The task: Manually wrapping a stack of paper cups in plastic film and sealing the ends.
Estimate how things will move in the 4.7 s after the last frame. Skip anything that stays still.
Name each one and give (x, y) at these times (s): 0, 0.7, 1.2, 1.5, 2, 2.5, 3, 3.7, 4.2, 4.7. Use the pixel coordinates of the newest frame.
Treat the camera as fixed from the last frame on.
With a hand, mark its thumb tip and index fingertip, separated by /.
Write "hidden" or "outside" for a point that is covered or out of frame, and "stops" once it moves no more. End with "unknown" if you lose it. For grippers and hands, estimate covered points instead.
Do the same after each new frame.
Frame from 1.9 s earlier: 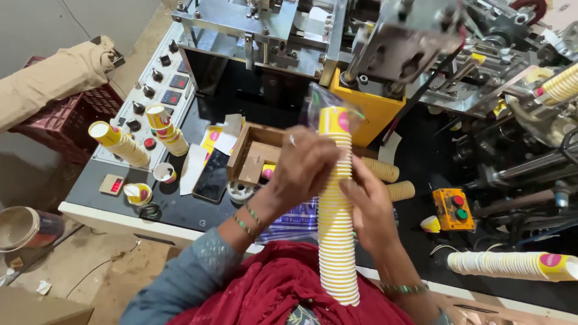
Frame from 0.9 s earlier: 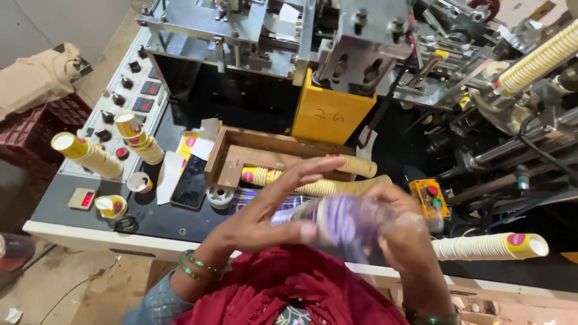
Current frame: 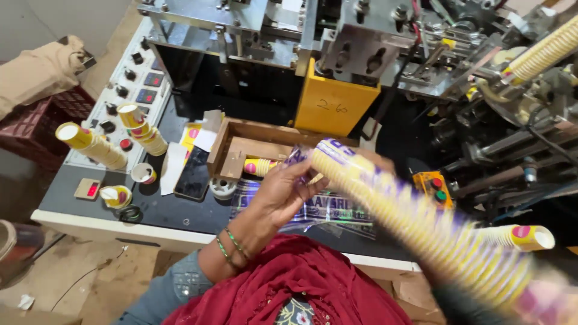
stack of yellow paper cups: (433, 230) (322, 185) (302, 211) (292, 216) (278, 222) (280, 223) (284, 223) (288, 217) (313, 208) outside
printed clear plastic sleeve: (420, 217) (309, 177) (300, 195) (292, 200) (278, 207) (278, 208) (285, 208) (290, 205) (309, 198) outside
left hand: (307, 159)/(313, 158) (321, 185)/(318, 169) (298, 180)/(301, 179) (294, 191)/(292, 193) (283, 199)/(278, 202) (285, 207)/(275, 209) (293, 210)/(286, 210) (295, 202)/(291, 203) (302, 230)/(307, 194) outside/(30, 322)
right hand: (343, 171)/(338, 160) (349, 163)/(342, 163) (327, 174)/(322, 157) (314, 176)/(314, 169) (300, 192)/(313, 173) (316, 181)/(328, 165) (305, 195)/(309, 187) (311, 191)/(310, 182) (331, 166)/(326, 163) (344, 149)/(347, 144)

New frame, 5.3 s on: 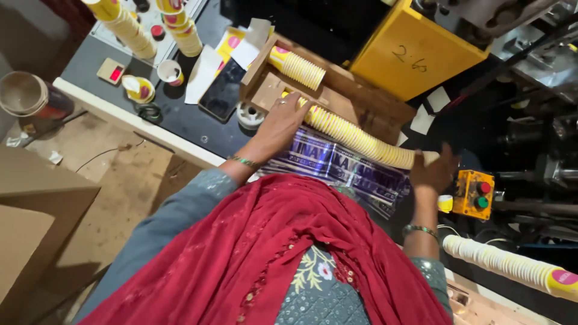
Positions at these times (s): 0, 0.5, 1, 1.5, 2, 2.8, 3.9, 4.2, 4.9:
stack of yellow paper cups: (297, 68) (297, 68) (297, 68) (327, 85) (347, 90) stops
stack of yellow paper cups: (357, 139) (420, 145) (389, 118) (430, 127) (447, 144) (465, 146) stops
printed clear plastic sleeve: hidden hidden hidden hidden (352, 167) (367, 172) (411, 201) (401, 199) (380, 172)
left hand: (295, 122)/(309, 104) (352, 127)/(364, 109) (350, 131)/(360, 126) (379, 125)/(384, 110) (363, 137)/(370, 127) (326, 162)/(333, 146) (426, 193)/(432, 180) (398, 198)/(372, 195) (399, 184)/(396, 171)
right hand: (415, 151)/(442, 143) (468, 186)/(486, 175) (434, 154)/(445, 144) (387, 134)/(397, 111) (404, 154)/(422, 135) (432, 179)/(433, 171) (452, 206)/(460, 174) (432, 202)/(444, 168) (412, 181)/(414, 187)

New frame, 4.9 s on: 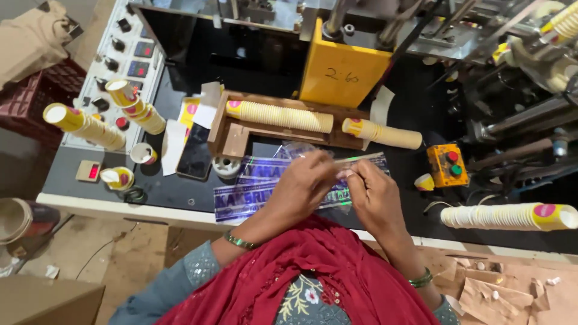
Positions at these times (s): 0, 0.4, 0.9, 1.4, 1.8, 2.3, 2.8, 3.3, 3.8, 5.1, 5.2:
stack of yellow paper cups: (280, 116) (280, 116) (294, 135) (336, 169) (329, 180) (330, 175) (326, 173) (328, 112) (359, 163) (336, 206) (331, 206)
printed clear plastic sleeve: (321, 173) (294, 163) (257, 158) (293, 144) (299, 76) (332, 150) (317, 157) (340, 132) (362, 184) (338, 181) (331, 180)
left hand: (338, 178)/(332, 169) (275, 131)/(273, 133) (251, 134)/(250, 120) (300, 122)/(300, 118) (303, 47)/(303, 28) (328, 216)/(334, 206) (355, 198)/(355, 189) (377, 269)/(409, 241) (358, 182)/(370, 167) (345, 186)/(344, 167) (341, 180)/(340, 162)
right hand: (349, 173)/(354, 177) (312, 153)/(318, 150) (333, 147)/(340, 140) (328, 139)/(341, 103) (321, 132)/(321, 80) (365, 229)/(357, 193) (354, 216)/(357, 179) (366, 169)/(375, 172) (394, 200)/(381, 197) (358, 157)/(365, 134) (351, 160)/(366, 134)

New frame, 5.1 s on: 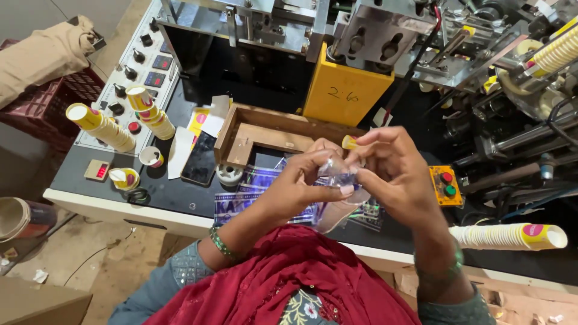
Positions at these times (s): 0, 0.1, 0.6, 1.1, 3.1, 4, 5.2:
stack of yellow paper cups: (336, 209) (331, 209) (304, 209) (100, 296) hidden hidden hidden
stack of yellow paper cups: (352, 144) (352, 144) (363, 155) (369, 162) (261, 127) (261, 127) (277, 133)
stack of yellow paper cups: (555, 54) (555, 54) hidden hidden outside (350, 139) (360, 148)
printed clear plastic sleeve: (338, 188) (331, 187) (311, 197) (115, 288) hidden hidden hidden
left hand: (345, 193)/(344, 175) (341, 187)/(340, 170) (311, 184)/(316, 187) (179, 270)/(188, 249) (254, 189)/(253, 187) (261, 205)/(264, 196) (325, 149)/(323, 135)
right hand: (357, 166)/(364, 145) (351, 168)/(364, 144) (334, 171)/(332, 159) (350, 169)/(352, 164) (555, 22)/outside (315, 139)/(322, 134) (330, 155)/(336, 137)

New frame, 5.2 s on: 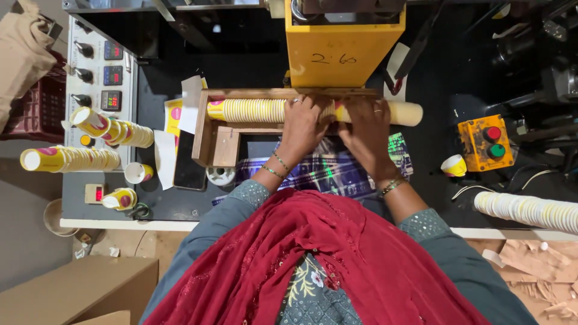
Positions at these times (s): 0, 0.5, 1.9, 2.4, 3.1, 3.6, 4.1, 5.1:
stack of yellow paper cups: (379, 112) (388, 115) (393, 116) stops
printed clear plastic sleeve: (325, 167) (325, 167) (334, 155) (364, 175) (368, 192) (379, 214) (335, 198) (271, 157)
left hand: (333, 119)/(328, 100) (327, 123)/(325, 107) (259, 146)/(258, 153) (356, 212)/(356, 171) (351, 197)/(336, 197) (346, 218)/(341, 211) (338, 196)/(317, 201) (241, 122)/(239, 123)
right hand: (341, 125)/(345, 99) (353, 128)/(359, 100) (431, 147)/(436, 139) (434, 160)/(405, 137) (389, 206)/(397, 155) (388, 201)/(386, 193) (341, 197)/(352, 179) (330, 110)/(341, 105)

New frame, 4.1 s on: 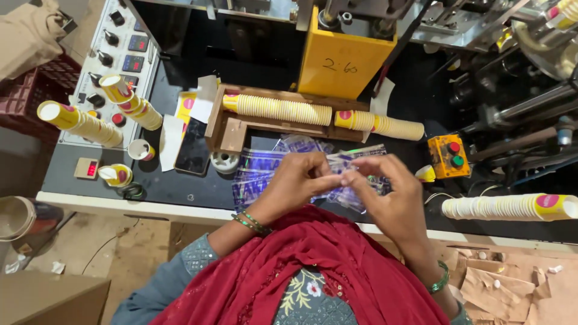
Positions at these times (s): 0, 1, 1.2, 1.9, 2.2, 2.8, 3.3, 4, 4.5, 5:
stack of yellow paper cups: (277, 109) (284, 118) (285, 122) (332, 166) (338, 172) (328, 182) (341, 80) (358, 152) (449, 167) (312, 179)
printed clear plastic sleeve: (343, 176) (271, 161) (260, 158) (303, 53) (311, 60) (318, 130) (339, 81) (352, 180) (427, 163) (319, 158)
left hand: (344, 177)/(324, 183) (249, 125)/(246, 126) (243, 126)/(240, 120) (301, 35)/(292, 41) (312, 57)/(303, 62) (326, 197)/(325, 190) (372, 201)/(364, 198) (365, 174)/(368, 146) (317, 136)/(325, 135) (331, 175)/(331, 160)
right hand: (348, 175)/(358, 162) (329, 125)/(338, 123) (331, 129)/(335, 132) (321, 118)/(316, 81) (333, 116)/(323, 82) (356, 259)/(343, 197) (357, 162)/(372, 122) (381, 203)/(367, 205) (340, 170)/(333, 160) (346, 173)/(342, 172)

